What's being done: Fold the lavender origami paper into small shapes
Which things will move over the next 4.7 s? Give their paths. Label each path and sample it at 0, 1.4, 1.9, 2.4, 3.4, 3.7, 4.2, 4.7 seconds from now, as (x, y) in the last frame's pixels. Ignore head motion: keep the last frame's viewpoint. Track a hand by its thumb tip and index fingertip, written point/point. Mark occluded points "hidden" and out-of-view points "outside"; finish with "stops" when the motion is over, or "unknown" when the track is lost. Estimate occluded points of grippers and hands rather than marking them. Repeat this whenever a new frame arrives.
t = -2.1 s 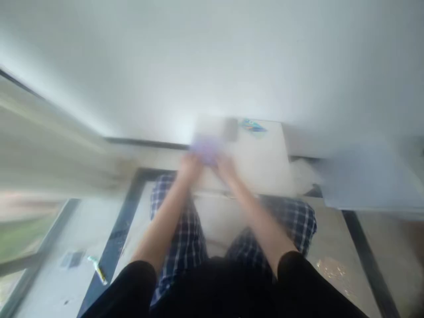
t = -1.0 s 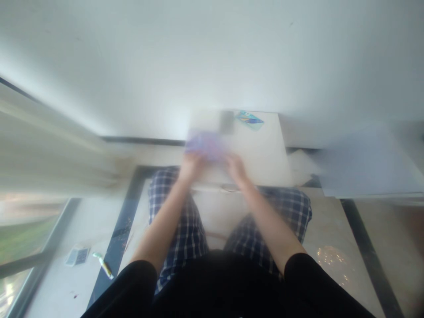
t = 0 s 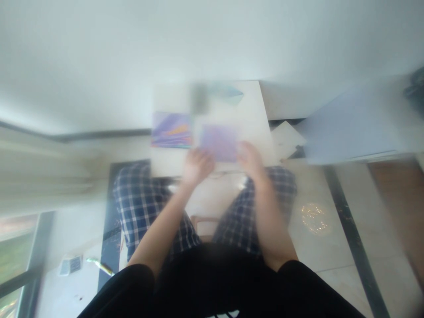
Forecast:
lavender origami paper sheet: (219, 142) (213, 145) (212, 148) stops
left hand: (211, 163)/(212, 156) (208, 164)/(213, 158) (204, 161)/(202, 148) (204, 162)/(205, 154) (203, 161)/(202, 155) stops
right hand: (235, 154)/(235, 144) (224, 154)/(217, 151) (225, 162)/(216, 160) (223, 162)/(214, 161) (219, 166)/(211, 164) stops

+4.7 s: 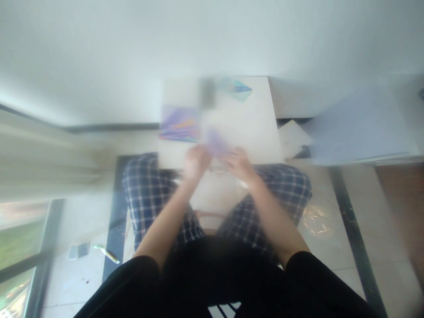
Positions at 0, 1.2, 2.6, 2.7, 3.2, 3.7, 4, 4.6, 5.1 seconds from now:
lavender origami paper sheet: (217, 145) (218, 145) (227, 147) (228, 147) stops
left hand: (208, 154)/(209, 152) (209, 153)/(213, 146) (226, 151)/(224, 138) (225, 150)/(223, 139) (226, 150)/(223, 139) (224, 150)/(223, 140) (224, 152)/(223, 139) (227, 152)/(223, 141) (228, 153)/(223, 140)
right hand: (225, 162)/(218, 160) (231, 156)/(223, 146) (237, 160)/(238, 146) (238, 161)/(240, 147) (241, 157)/(242, 147) (235, 152)/(233, 141) (249, 150)/(248, 140) (230, 149)/(228, 139) (236, 151)/(233, 141)

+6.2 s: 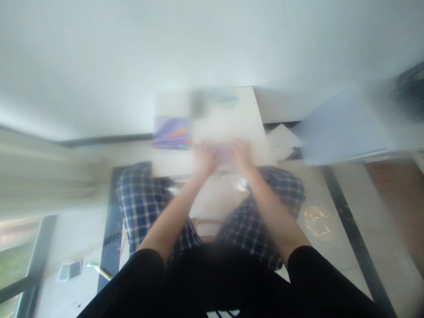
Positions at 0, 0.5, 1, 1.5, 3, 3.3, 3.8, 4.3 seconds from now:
lavender origami paper sheet: (224, 153) (221, 155) (222, 155) (221, 155) (219, 140) stops
left hand: (218, 154)/(217, 146) (215, 154)/(214, 147) (214, 153)/(217, 148) (213, 154)/(216, 149) (210, 144)/(211, 136) (206, 139)/(206, 137) (211, 138)/(214, 135) (211, 137)/(213, 136)
right hand: (229, 150)/(225, 143) (226, 155)/(224, 145) (227, 156)/(223, 146) (227, 156)/(224, 146) (227, 142)/(224, 133) (225, 140)/(221, 132) (221, 139)/(218, 132) (226, 140)/(220, 131)

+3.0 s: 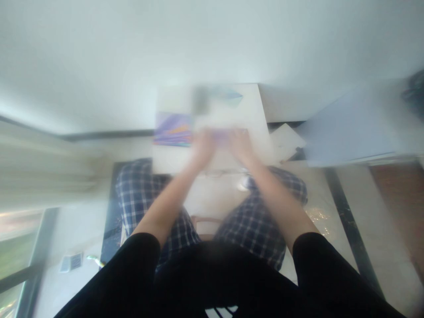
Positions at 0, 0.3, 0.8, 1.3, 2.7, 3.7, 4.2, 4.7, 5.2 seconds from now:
left hand: (212, 142)/(212, 134) (208, 137)/(208, 135) (213, 136)/(216, 133) (213, 135)/(215, 133) (202, 137)/(204, 139) (202, 137)/(205, 132) (203, 135)/(205, 124) (215, 148)/(217, 132) (216, 148)/(220, 136)
right hand: (229, 140)/(226, 131) (227, 138)/(223, 130) (223, 137)/(220, 130) (228, 138)/(223, 129) (243, 136)/(240, 130) (243, 137)/(240, 133) (243, 138)/(240, 138) (228, 147)/(225, 135) (227, 147)/(224, 140)

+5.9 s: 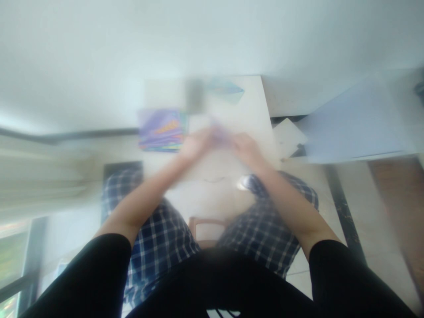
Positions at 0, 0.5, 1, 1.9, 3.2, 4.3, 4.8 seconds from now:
lavender origami paper sheet: (221, 134) (233, 132) (230, 132) (226, 137) stops
left hand: (211, 142)/(214, 126) (211, 144)/(221, 137) (214, 154)/(218, 133) (220, 157)/(224, 137) (209, 137)/(214, 133) (218, 144)/(222, 132) (217, 149)/(227, 137)
right hand: (233, 142)/(227, 139) (246, 134)/(246, 117) (244, 144)/(237, 139) (233, 157)/(231, 140) (235, 144)/(229, 135) stops

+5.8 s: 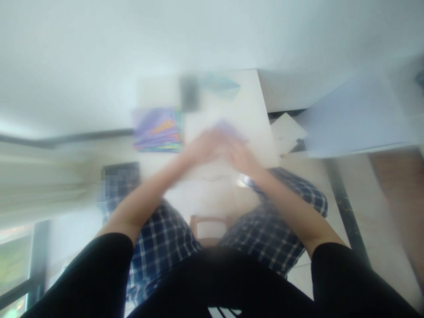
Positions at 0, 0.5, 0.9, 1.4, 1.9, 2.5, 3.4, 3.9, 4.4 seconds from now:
left hand: (221, 153)/(226, 136) (218, 150)/(225, 134) (208, 154)/(211, 135) (204, 153)/(202, 136) (205, 153)/(203, 137) (207, 150)/(208, 137) (201, 153)/(197, 139) (217, 145)/(222, 134) (213, 145)/(216, 135)
right hand: (228, 153)/(223, 143) (228, 151)/(223, 142) (236, 151)/(231, 142) (242, 149)/(237, 140) (247, 148)/(242, 140) (228, 148)/(222, 136) stops

